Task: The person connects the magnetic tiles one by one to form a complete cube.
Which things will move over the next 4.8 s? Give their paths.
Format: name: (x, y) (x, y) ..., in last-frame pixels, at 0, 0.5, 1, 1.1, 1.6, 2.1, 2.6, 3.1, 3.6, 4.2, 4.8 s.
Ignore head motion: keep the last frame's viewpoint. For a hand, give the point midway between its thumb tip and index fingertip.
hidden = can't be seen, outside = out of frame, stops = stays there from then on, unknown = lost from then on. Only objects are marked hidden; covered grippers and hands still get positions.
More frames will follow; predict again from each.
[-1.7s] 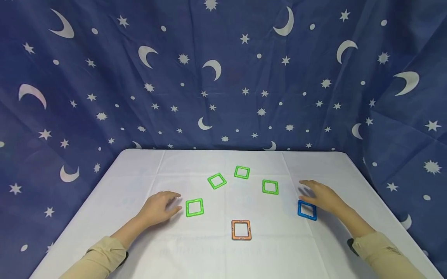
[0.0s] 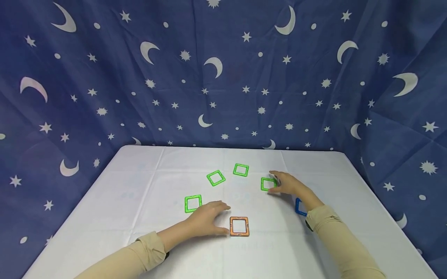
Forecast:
green square magnetic tile: (269, 184) (269, 185) (269, 184) (269, 184) (268, 184) (268, 184) (265, 186) (263, 186) (262, 193) (259, 204) (254, 215)
right hand: (268, 182) (267, 187) (267, 186) (266, 185) (267, 185) (267, 185) (263, 187) (261, 188) (261, 191) (258, 205) (252, 215)

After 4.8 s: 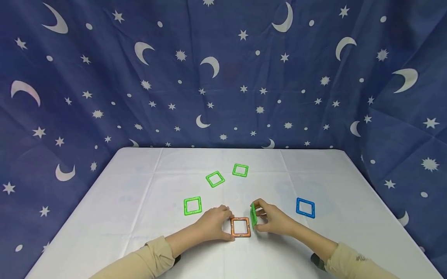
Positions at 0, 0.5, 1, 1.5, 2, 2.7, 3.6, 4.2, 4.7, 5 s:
left hand: (233, 229) (234, 229) (233, 229) (233, 229) (229, 219) (217, 211) (197, 207) (196, 206) (196, 201) (195, 195)

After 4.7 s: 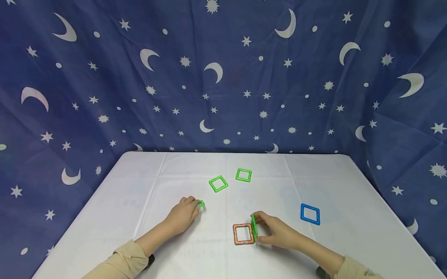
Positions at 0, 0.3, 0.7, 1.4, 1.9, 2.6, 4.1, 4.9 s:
green square magnetic tile: (198, 206) (197, 201) (193, 199) (190, 198) (193, 201) (207, 207) (234, 212) (239, 216)
left hand: (199, 205) (198, 200) (196, 196) (188, 198) (188, 200) (203, 204) (229, 212) (233, 216)

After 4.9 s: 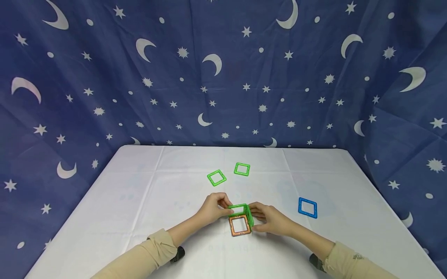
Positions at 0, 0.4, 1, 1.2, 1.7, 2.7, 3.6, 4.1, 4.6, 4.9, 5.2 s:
orange square magnetic tile: (240, 226) (240, 225) (241, 225) (241, 225) (240, 224) (240, 223) (225, 218) stops
green square magnetic tile: (249, 217) (250, 216) (250, 216) (250, 215) (247, 213) (236, 209) (219, 205) stops
green square magnetic tile: (237, 211) (238, 211) (238, 211) (237, 210) (233, 213) (231, 221) (215, 217) stops
left hand: (232, 210) (233, 218) (231, 219) (232, 218) (232, 213) (228, 215) (213, 213) stops
right hand: (248, 218) (247, 217) (247, 217) (248, 216) (245, 211) (236, 207) (234, 205) (237, 186) (240, 168) (240, 166) (241, 170)

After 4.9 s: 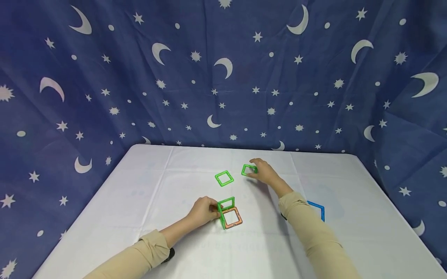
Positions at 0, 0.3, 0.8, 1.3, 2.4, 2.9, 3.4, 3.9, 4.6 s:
green square magnetic tile: (249, 170) (250, 171) (248, 171) (248, 171) (250, 171) (251, 174) (251, 177) (251, 183) (252, 188)
right hand: (248, 168) (249, 171) (249, 172) (249, 173) (251, 172) (251, 175) (251, 178) (250, 184) (249, 189)

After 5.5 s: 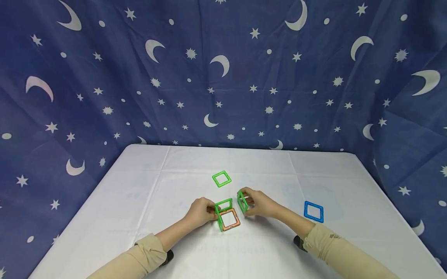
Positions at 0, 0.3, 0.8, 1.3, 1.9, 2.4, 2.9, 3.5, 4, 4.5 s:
green square magnetic tile: (223, 206) (224, 206) (224, 206) (224, 206) (224, 206) (222, 205) (220, 206) (218, 214) stops
green square magnetic tile: (219, 218) (219, 218) (219, 218) (219, 218) (219, 218) (220, 217) (224, 219) (228, 224) stops
green square magnetic tile: (242, 202) (239, 206) (238, 210) (237, 210) (238, 209) (236, 206) (234, 202) (227, 205) stops
right hand: (240, 204) (237, 208) (234, 212) (235, 212) (235, 211) (234, 209) (232, 203) (226, 205) (227, 202) (234, 193)

